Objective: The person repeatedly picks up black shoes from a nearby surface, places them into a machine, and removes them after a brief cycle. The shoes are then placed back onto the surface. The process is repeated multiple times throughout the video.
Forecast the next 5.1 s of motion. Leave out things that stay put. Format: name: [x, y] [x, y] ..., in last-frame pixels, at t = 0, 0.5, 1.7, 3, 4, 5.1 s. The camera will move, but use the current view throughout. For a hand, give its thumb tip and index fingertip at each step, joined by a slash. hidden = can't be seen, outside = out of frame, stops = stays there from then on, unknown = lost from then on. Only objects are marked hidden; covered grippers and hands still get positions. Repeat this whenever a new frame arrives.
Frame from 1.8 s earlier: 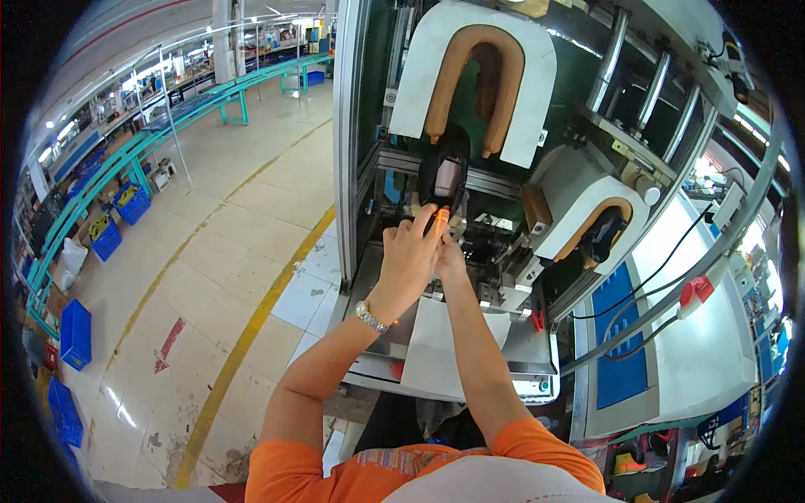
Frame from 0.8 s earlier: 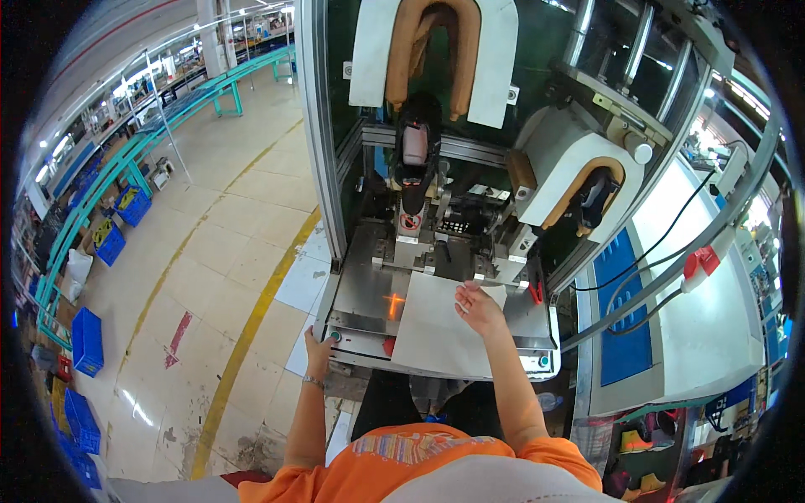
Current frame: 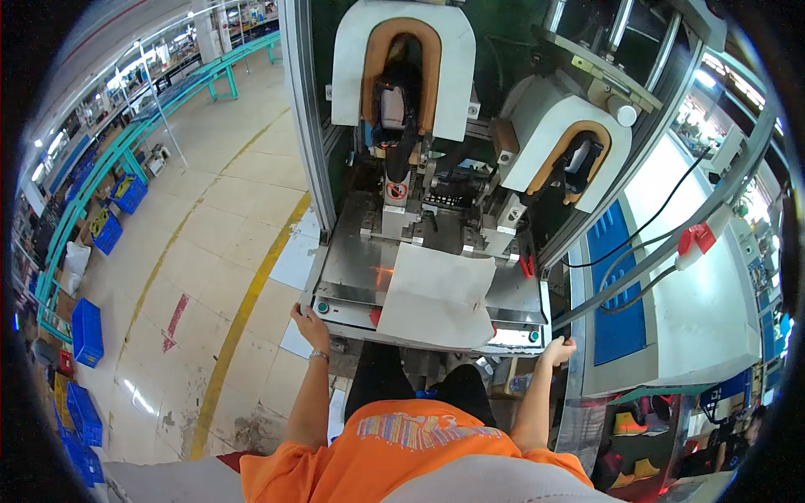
black ankle boot upper: [579, 163] [579, 163] [579, 163] [578, 340] hidden hidden
left hand: [308, 306]/[298, 302] [307, 306]/[299, 302] [318, 305]/[312, 296] [529, 362]/[524, 341] [486, 368]/[486, 363] [503, 378]/[506, 370]
right hand: [564, 335]/[570, 338] [554, 338]/[548, 343] [591, 295]/[599, 293] [522, 328]/[537, 305] [666, 450]/[662, 460] [628, 435]/[627, 431]

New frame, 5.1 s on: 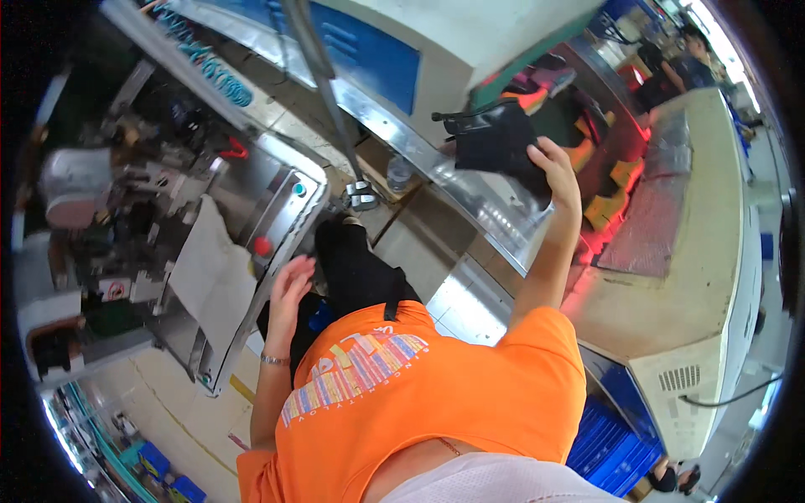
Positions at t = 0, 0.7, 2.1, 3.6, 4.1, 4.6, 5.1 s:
black ankle boot upper: [501, 141] [181, 177] [86, 150] [80, 189] [75, 169] [71, 157] [61, 165]
left hand: [305, 273]/[306, 256] [112, 267]/[131, 223] [120, 236]/[80, 222] [145, 246]/[119, 217] [130, 231]/[103, 203] [107, 201]/[90, 182] [98, 229]/[77, 206]
right hand: [526, 149]/[522, 143] [179, 151]/[164, 140] [160, 162]/[148, 185] [278, 149]/[287, 125] [314, 172]/[335, 139] [318, 159]/[339, 142] [326, 154]/[342, 139]

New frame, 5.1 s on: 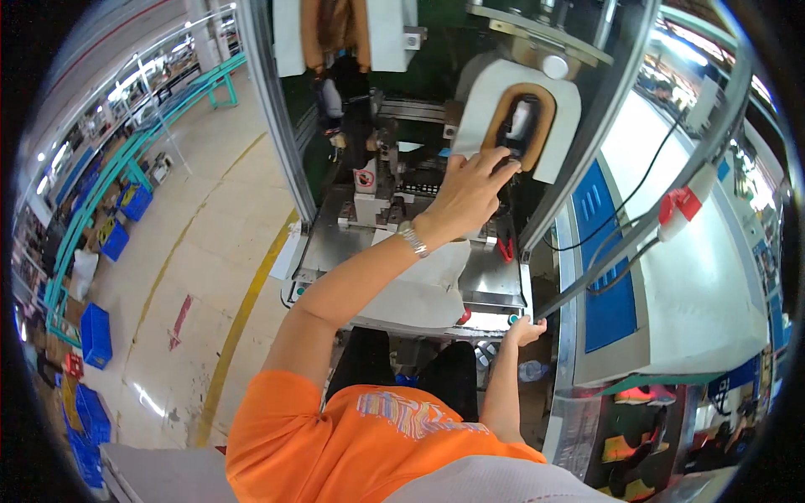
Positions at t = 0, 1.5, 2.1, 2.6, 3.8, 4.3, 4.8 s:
black ankle boot upper: [342, 107] [318, 108] [628, 386] [642, 438] [642, 438] hidden hidden
black ankle boot upper: hidden hidden hidden outside [651, 458] [585, 386] [404, 300]
left hand: [488, 185]/[506, 161] [276, 94]/[265, 99] [559, 423]/[584, 409] [500, 357]/[514, 346] [380, 343]/[379, 335] [532, 354]/[559, 370] [395, 274]/[416, 260]
right hand: [530, 316]/[544, 320] [508, 296]/[518, 279] [616, 388]/[619, 385] [613, 437]/[616, 439] [656, 466]/[665, 469] [621, 359]/[609, 332] [500, 285]/[460, 276]

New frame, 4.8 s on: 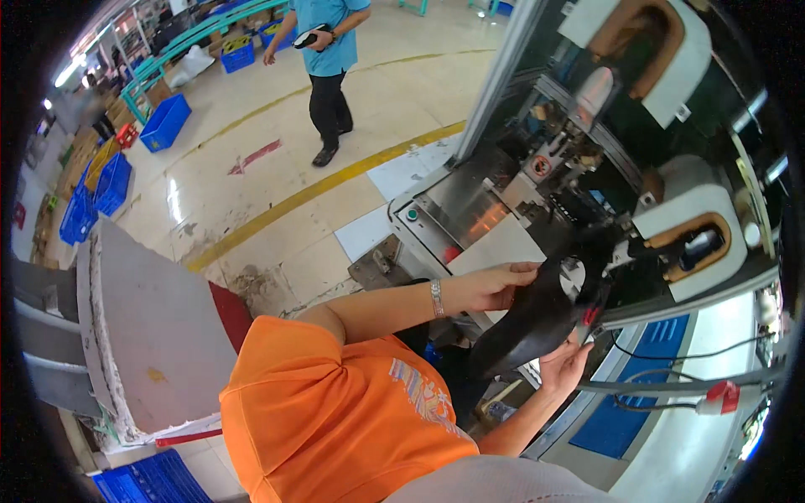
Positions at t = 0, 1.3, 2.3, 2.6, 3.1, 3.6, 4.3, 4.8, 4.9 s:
black ankle boot upper: [547, 308] [513, 243] [586, 110] [581, 110] [599, 106] [591, 107] [593, 112] [595, 96] [592, 101]
left hand: [536, 273]/[553, 274] [523, 224]/[521, 228] [574, 66]/[582, 69] [569, 72]/[572, 72] [579, 117]/[596, 107] [560, 141]/[584, 126] [556, 141]/[579, 126] [545, 146]/[568, 118] [510, 143]/[524, 113]
right hand: [593, 347]/[569, 314] [544, 257]/[538, 246] [623, 104]/[622, 101] [618, 115]/[618, 109] [564, 169]/[557, 159] [561, 164]/[562, 160] [564, 169]/[564, 174] [406, 234]/[411, 219] [401, 241]/[403, 227]

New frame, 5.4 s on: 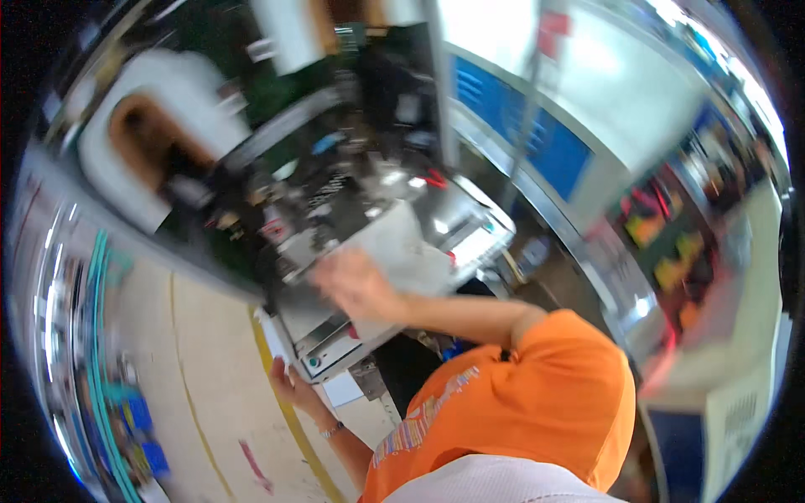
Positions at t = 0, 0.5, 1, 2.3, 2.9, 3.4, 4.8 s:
black ankle boot upper: [396, 82] [376, 85] [446, 197] [678, 209] stops
left hand: [289, 366]/[276, 358] [345, 293]/[345, 285] [509, 263]/[442, 223] [448, 279]/[452, 275] [400, 272]/[415, 293] [338, 313]/[354, 311] [419, 254]/[437, 260]
right hand: [333, 291]/[320, 282] [410, 95]/[401, 80] [482, 216]/[472, 200] [660, 234]/[661, 240] [506, 214]/[508, 208] [482, 208]/[485, 208] [482, 223]/[485, 209]

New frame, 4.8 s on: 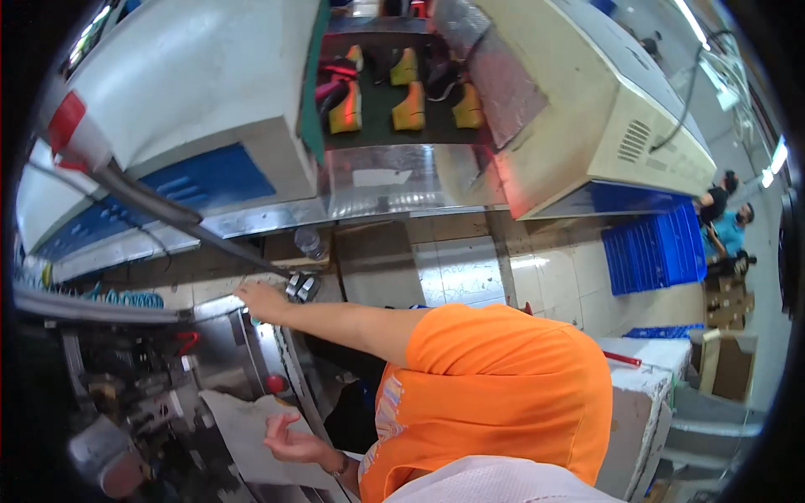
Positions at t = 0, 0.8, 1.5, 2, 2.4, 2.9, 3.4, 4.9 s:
left hand: [264, 439]/[274, 415] [278, 447]/[282, 446] [285, 430]/[286, 427] [278, 415]/[282, 411] [278, 419]/[282, 416] [278, 428]/[279, 425] [282, 433]/[283, 429] [283, 444]/[291, 430]

